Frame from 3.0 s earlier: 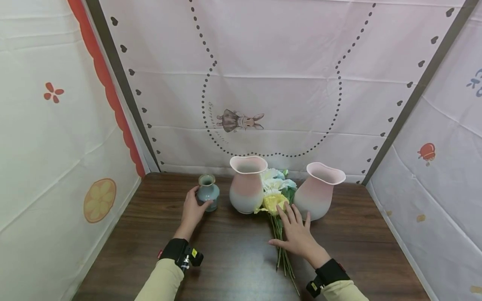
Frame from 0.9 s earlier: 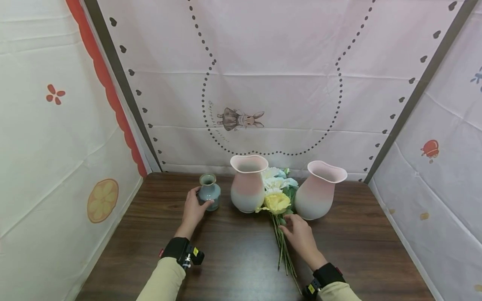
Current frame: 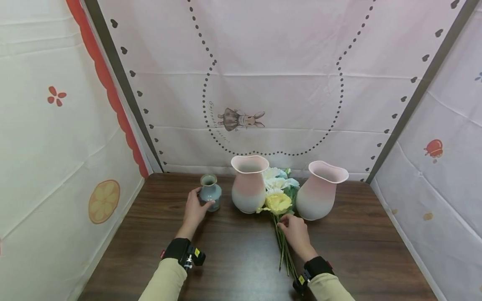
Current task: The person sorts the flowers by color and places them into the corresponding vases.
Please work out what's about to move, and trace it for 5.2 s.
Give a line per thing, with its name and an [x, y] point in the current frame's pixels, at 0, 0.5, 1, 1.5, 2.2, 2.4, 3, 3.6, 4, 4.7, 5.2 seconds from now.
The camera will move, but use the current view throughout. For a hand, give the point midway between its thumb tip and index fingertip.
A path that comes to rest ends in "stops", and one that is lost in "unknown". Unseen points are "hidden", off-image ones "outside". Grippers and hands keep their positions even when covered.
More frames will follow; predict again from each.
yellow artificial flower: [278, 203] [278, 203] [278, 203] [280, 197] [288, 185] [292, 181] [304, 166] [352, 155] [404, 159] [447, 169] [437, 167]
right hand: [269, 221] [269, 223] [270, 221] [270, 216] [274, 204] [277, 198] [286, 182] [321, 164] [360, 158] [401, 161] [393, 162]

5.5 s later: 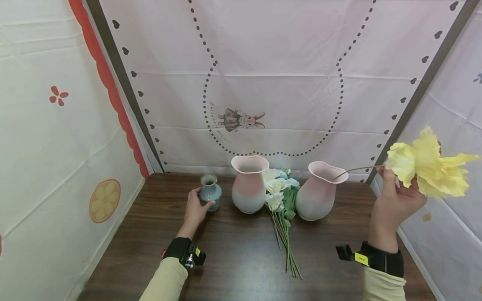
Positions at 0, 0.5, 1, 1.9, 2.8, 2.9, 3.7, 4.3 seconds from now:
yellow artificial flower: [429, 166] [410, 162] [393, 157] [378, 155] [356, 166] [355, 169] [324, 166] [324, 166]
right hand: [390, 161] [375, 160] [363, 158] [351, 158] [346, 170] [345, 172] [345, 180] [342, 187]

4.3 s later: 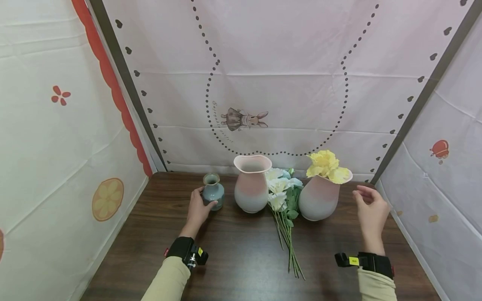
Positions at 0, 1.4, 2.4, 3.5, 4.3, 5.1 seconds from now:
right hand: [346, 188] [328, 205] [295, 210] [268, 214] [264, 219] [267, 214]

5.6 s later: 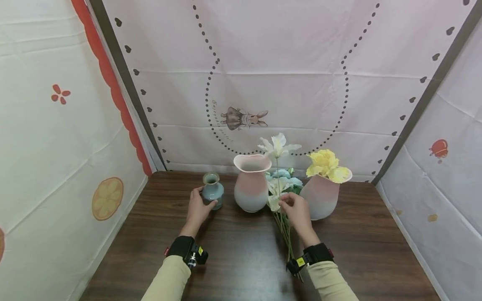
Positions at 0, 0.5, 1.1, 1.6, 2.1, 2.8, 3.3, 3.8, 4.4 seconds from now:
white artificial iris: [279, 146] [283, 122] [288, 95] [278, 80] [266, 81] [264, 87] [262, 92] [243, 157] [243, 157]
right hand: [269, 200] [270, 181] [267, 157] [259, 143] [253, 141] [252, 145] [251, 148] [251, 150] [255, 154]

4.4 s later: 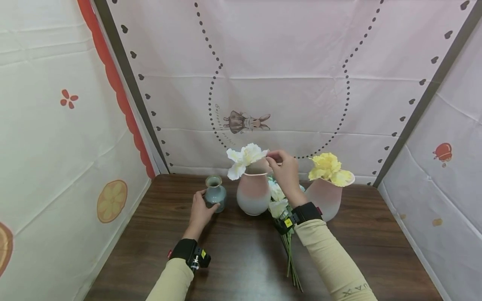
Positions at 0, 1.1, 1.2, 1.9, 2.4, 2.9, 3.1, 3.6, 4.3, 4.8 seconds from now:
right hand: [257, 156] [265, 163] [266, 164] [270, 172] [271, 178] [272, 185] [271, 188] [271, 195] [269, 205] [271, 210]

